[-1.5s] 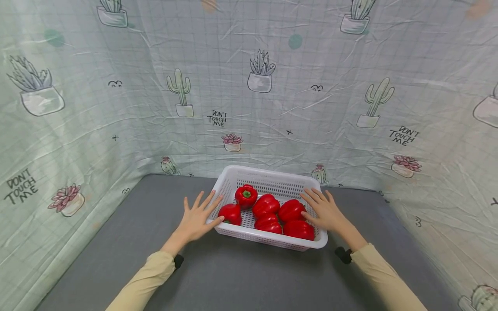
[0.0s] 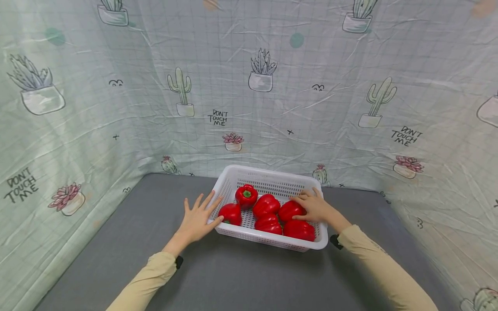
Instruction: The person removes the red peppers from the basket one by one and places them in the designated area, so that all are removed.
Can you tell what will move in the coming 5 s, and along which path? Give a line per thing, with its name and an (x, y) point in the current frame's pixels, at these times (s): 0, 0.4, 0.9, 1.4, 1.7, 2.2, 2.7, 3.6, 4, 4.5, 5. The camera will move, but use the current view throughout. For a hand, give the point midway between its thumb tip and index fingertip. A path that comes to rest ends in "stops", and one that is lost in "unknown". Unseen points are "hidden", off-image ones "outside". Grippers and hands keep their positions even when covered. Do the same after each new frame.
red bell pepper: (293, 211) (293, 211) (295, 206) (298, 204) (299, 203) (306, 202) (317, 203) (338, 200) (343, 196) stops
right hand: (291, 209) (291, 210) (290, 208) (293, 206) (294, 206) (299, 203) (310, 205) (332, 201) (338, 197) (337, 191) (336, 190)

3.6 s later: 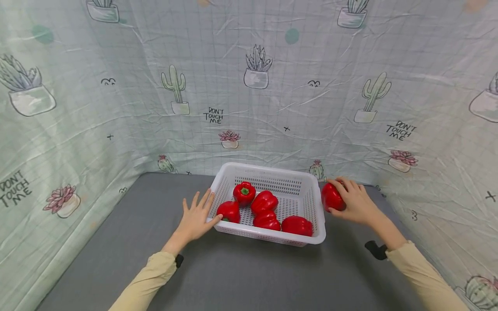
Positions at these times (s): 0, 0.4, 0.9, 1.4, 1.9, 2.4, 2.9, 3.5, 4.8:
right hand: (329, 197) (334, 192) (333, 187) (333, 186) (329, 186) (329, 188) (328, 189) (327, 189) (307, 207)

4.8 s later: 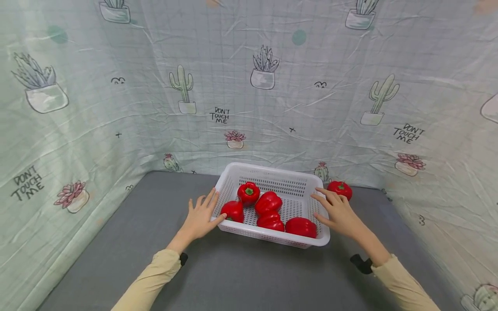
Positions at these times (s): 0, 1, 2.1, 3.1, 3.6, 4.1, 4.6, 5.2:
red bell pepper: (301, 228) (301, 228) (300, 225) (301, 219) (304, 214) (306, 211) (312, 209) (319, 208)
right hand: (312, 208) (294, 223) (291, 227) (294, 225) (297, 218) (302, 215) (308, 212) (316, 211)

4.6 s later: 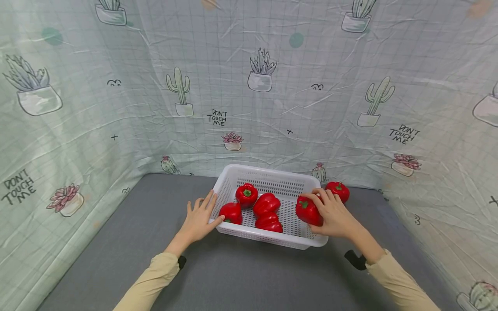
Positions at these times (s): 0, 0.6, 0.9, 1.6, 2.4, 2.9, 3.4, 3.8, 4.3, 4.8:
red bell pepper: (310, 210) (317, 209) (322, 210) (338, 207) (357, 202) (363, 199) (365, 197) (364, 193) (363, 195) (360, 197)
right hand: (306, 213) (314, 212) (317, 212) (334, 209) (354, 202) (361, 200) (364, 198) (363, 194) (360, 195) (357, 197)

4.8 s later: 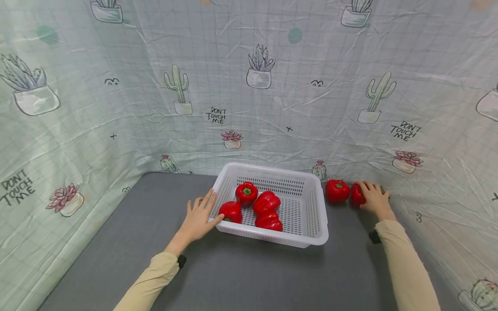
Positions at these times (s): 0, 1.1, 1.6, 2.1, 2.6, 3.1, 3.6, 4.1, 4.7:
right hand: (358, 194) (356, 194) (357, 194) (357, 194) (345, 196) (329, 203) (309, 212) (291, 217) (278, 219)

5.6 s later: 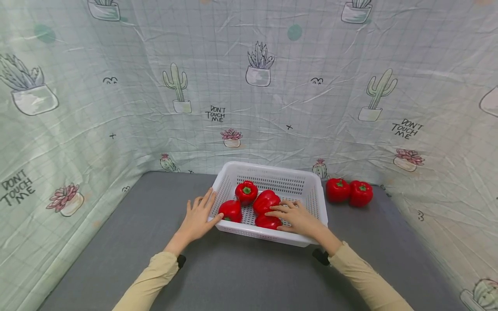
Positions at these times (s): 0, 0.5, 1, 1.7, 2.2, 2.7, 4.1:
red bell pepper: (268, 222) (270, 222) (273, 221) (279, 219) (286, 215) (294, 209) (324, 202)
right hand: (270, 223) (271, 225) (274, 225) (279, 222) (282, 217) (288, 214) (316, 202)

